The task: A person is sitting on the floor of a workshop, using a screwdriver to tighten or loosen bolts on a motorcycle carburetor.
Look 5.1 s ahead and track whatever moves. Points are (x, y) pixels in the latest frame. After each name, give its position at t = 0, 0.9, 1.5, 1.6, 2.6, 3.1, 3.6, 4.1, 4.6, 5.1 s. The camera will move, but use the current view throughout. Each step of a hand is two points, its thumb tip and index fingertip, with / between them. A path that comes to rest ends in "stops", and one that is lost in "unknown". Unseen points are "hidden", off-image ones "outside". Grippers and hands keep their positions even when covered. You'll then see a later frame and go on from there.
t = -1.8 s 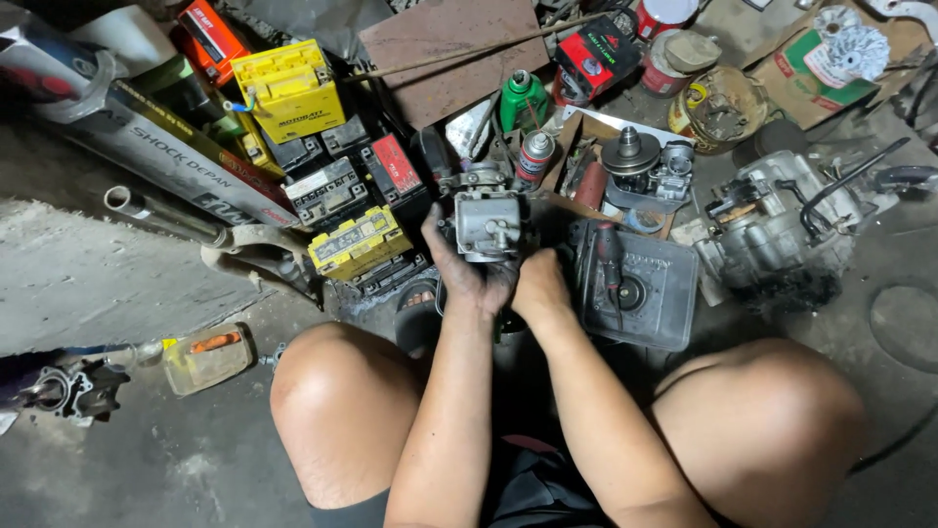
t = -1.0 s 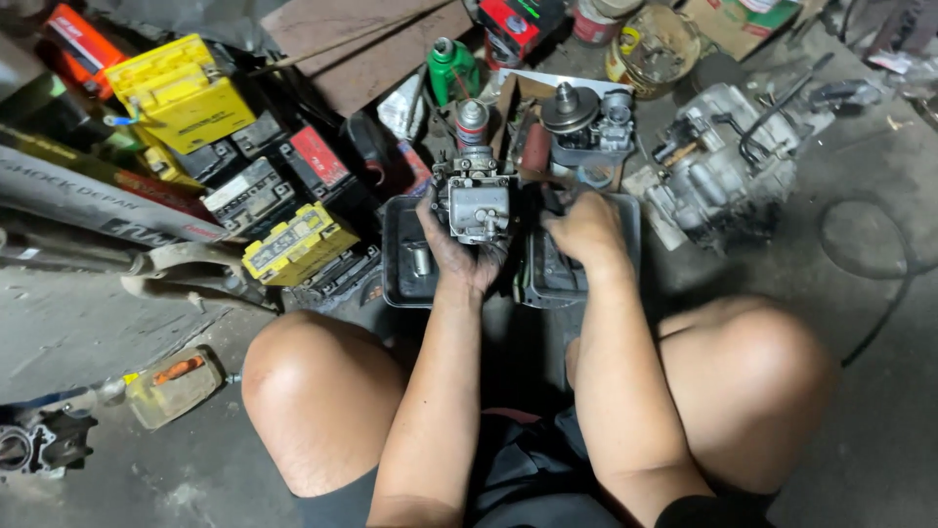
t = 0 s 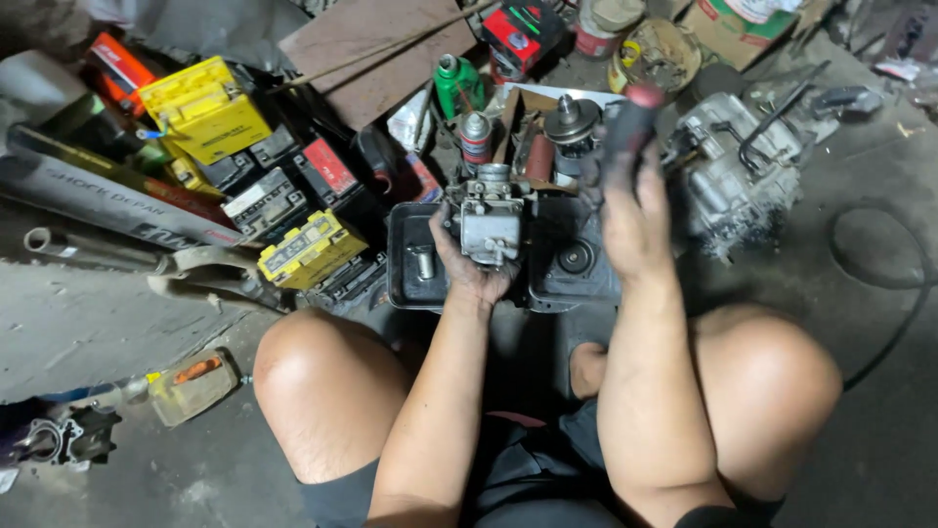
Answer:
silver motorcycle carburetor: (491, 220) (454, 229) (455, 227) (456, 227) (457, 235) (453, 234) (448, 237) (450, 238) (451, 237) (461, 237)
black and red screwdriver: (621, 147) (527, 187) (518, 183) (518, 184) (457, 168) (464, 200) (442, 201) (444, 209) (434, 200) (438, 196)
left hand: (439, 197)/(480, 191) (392, 222)/(438, 195) (396, 220)/(437, 199) (397, 221)/(439, 199) (397, 229)/(439, 205) (393, 233)/(432, 206) (392, 235)/(427, 209) (394, 238)/(430, 216) (393, 237)/(435, 219) (403, 236)/(447, 211)
right hand: (627, 155)/(599, 132) (621, 213)/(502, 186) (606, 215)/(495, 197) (603, 215)/(492, 200) (449, 195)/(503, 128) (518, 203)/(507, 156) (473, 210)/(482, 197) (470, 218)/(482, 229) (491, 196)/(473, 187) (510, 194)/(477, 178)

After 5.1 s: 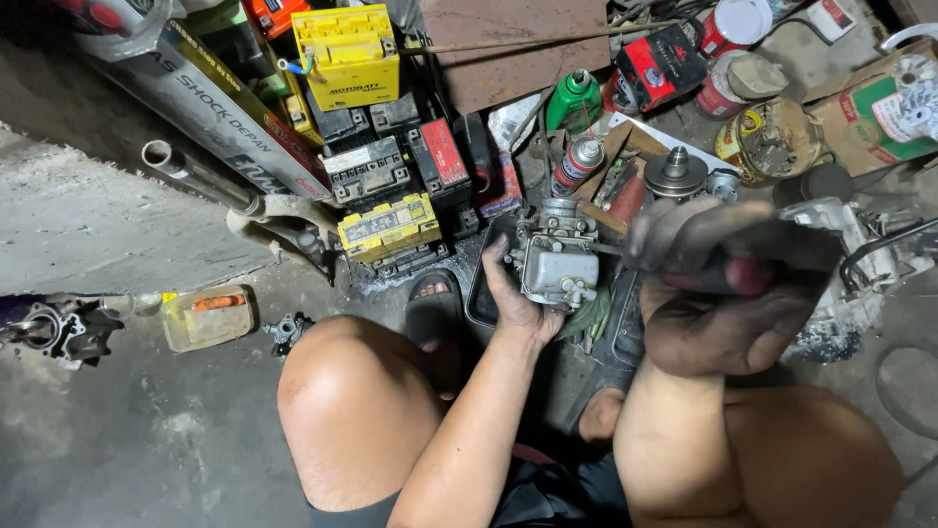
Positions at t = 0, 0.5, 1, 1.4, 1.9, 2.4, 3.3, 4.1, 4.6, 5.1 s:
black and red screwdriver: (689, 268) (708, 271) (698, 265) (686, 254) (682, 249) (686, 246) (693, 260) (688, 265) (683, 255) (680, 267)
left hand: (499, 240)/(551, 228) (497, 238)/(545, 228) (496, 238)/(545, 223) (495, 237)/(542, 222) (493, 235)/(536, 219) (494, 237)/(538, 223) (494, 235)/(544, 218) (493, 235)/(538, 218) stops
right hand: (802, 305)/(740, 263) (828, 308)/(728, 238) (800, 319)/(736, 270) (753, 298)/(782, 224) (727, 265)/(809, 226) (722, 277)/(777, 224) (702, 291)/(746, 247) (652, 274)/(733, 241) (661, 273)/(737, 278) (645, 258)/(758, 249)

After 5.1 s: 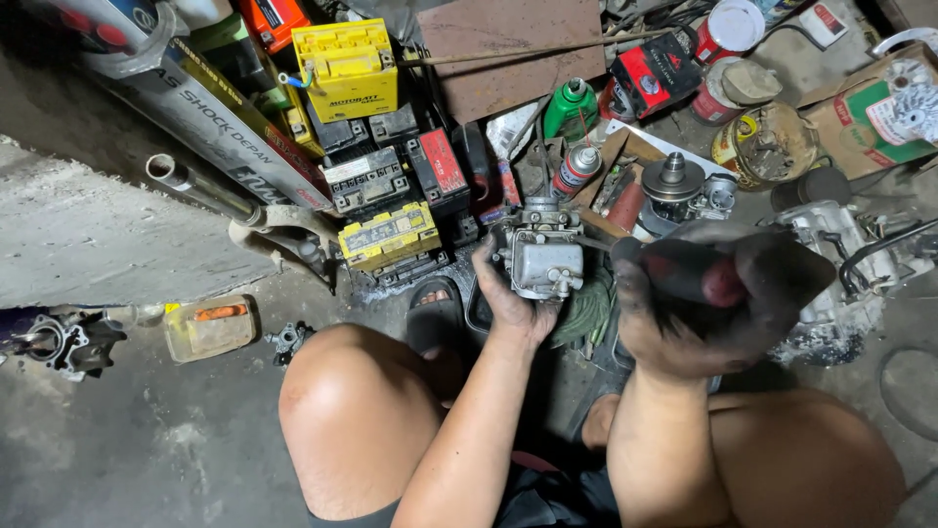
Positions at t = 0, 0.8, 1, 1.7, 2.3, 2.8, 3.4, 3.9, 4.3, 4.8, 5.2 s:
black and red screwdriver: (668, 265) (681, 259) (680, 257) (681, 235) (679, 254) (664, 259) (690, 240) (698, 212) (624, 241) (614, 247) (641, 225)
right hand: (635, 258)/(742, 247) (687, 301)/(777, 240) (651, 262)/(762, 235) (677, 261)/(778, 216) (628, 239)/(762, 242) (620, 259)/(717, 216) (657, 256)/(643, 220) (656, 215)/(650, 194) (587, 265)/(587, 242) (581, 245)/(587, 244) (597, 237)/(600, 228)

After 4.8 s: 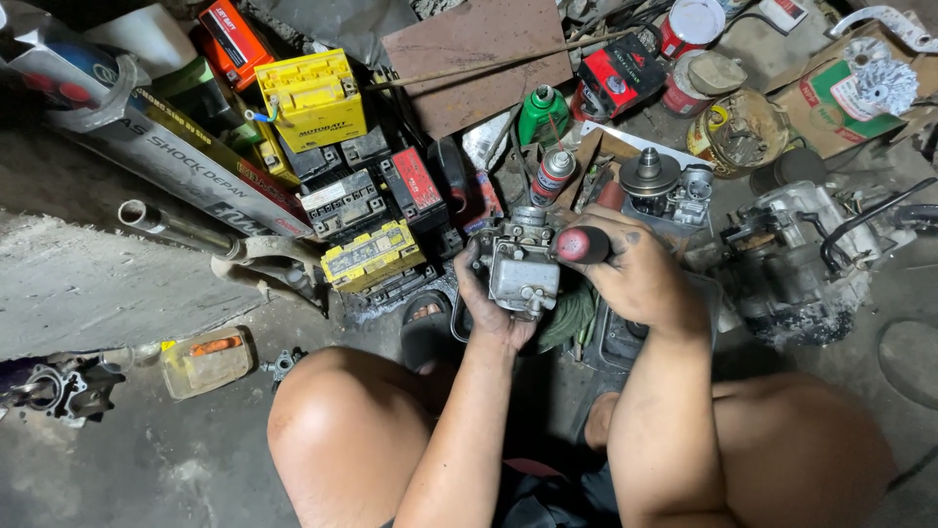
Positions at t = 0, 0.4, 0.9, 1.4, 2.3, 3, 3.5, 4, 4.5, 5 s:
silver motorcycle carburetor: (523, 270) (525, 264) (535, 253) (605, 254) (607, 263) (601, 276) (580, 276) (578, 272) (576, 265) (583, 268)
black and red screwdriver: (583, 248) (608, 224) (634, 212) (687, 242) (836, 241) (799, 293) (734, 269) (707, 274) (662, 295) (665, 303)
left hand: (467, 241)/(511, 237) (469, 238)/(514, 234) (479, 231)/(523, 224) (561, 222)/(594, 225) (559, 230)/(594, 231) (535, 244)/(578, 231) (521, 244)/(555, 234) (524, 242)/(554, 234) (513, 249)/(555, 225) (520, 249)/(559, 226)
right hand: (551, 249)/(557, 248) (567, 240)/(569, 231) (596, 232)/(594, 221) (666, 270)/(671, 268) (804, 258)/(765, 257) (731, 293)/(719, 265) (664, 273)/(664, 258) (640, 284)/(632, 264) (578, 312)/(710, 240) (642, 339)/(753, 235)

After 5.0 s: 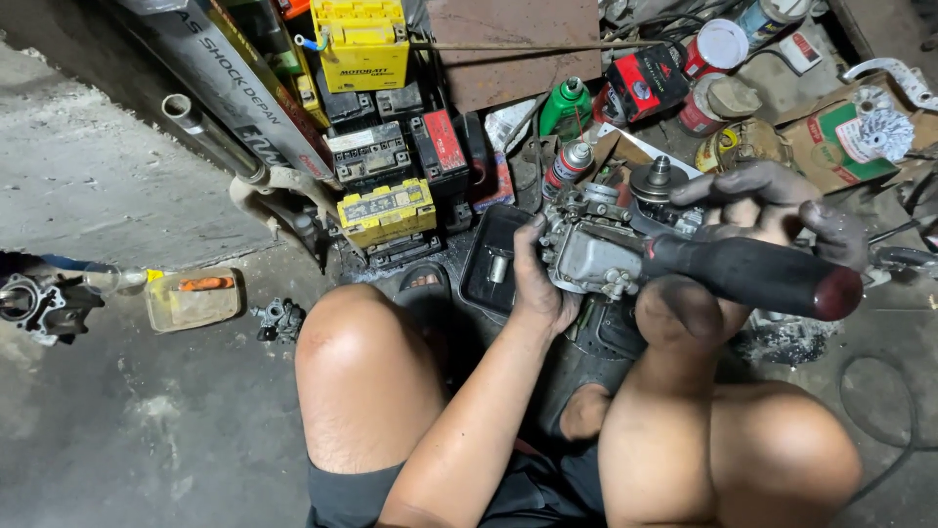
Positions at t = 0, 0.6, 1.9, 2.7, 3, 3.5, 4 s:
black and red screwdriver: (711, 265) (711, 233) (697, 249) (699, 245) (705, 247) (702, 221) (694, 216)
left hand: (536, 221)/(576, 205) (534, 220)/(576, 206) (540, 229)/(568, 223) (548, 230)/(577, 224) (542, 226)/(574, 222) (533, 222)/(567, 218) (529, 220)/(561, 213)
right hand: (683, 298)/(808, 208) (716, 239)/(824, 213) (686, 269)/(797, 245) (717, 274)/(891, 253) (740, 243)/(803, 249) (683, 206)/(842, 180) (707, 213)/(809, 186)

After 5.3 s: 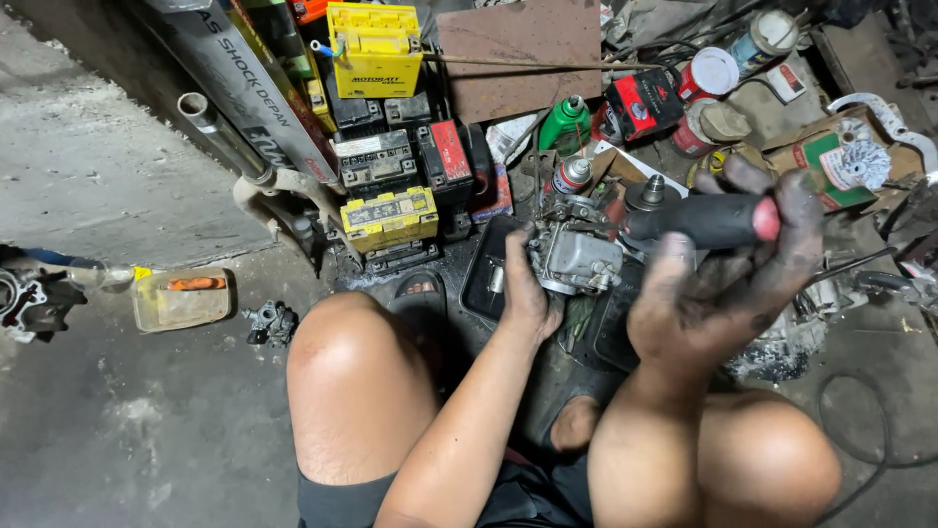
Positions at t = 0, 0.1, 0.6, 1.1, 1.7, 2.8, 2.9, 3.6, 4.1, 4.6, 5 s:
black and red screwdriver: (682, 224) (682, 227) (694, 232) (701, 235) (705, 228) (718, 228) (714, 229) (708, 237) (697, 227) (741, 238) (637, 194)
left hand: (521, 229)/(553, 223) (521, 229)/(552, 222) (524, 231)/(557, 223) (524, 231)/(557, 223) (524, 229)/(555, 224) (525, 231)/(555, 227) (525, 232)/(555, 228) (524, 230)/(556, 225) (533, 220)/(549, 236) stops
right hand: (686, 235)/(793, 182) (648, 214)/(781, 191) (682, 237)/(777, 216) (694, 237)/(822, 216) (707, 238)/(857, 215) (702, 249)/(875, 212) (700, 256)/(856, 195) (644, 231)/(729, 199) (628, 229)/(687, 191) (656, 226)/(693, 211) (598, 250)/(622, 215)

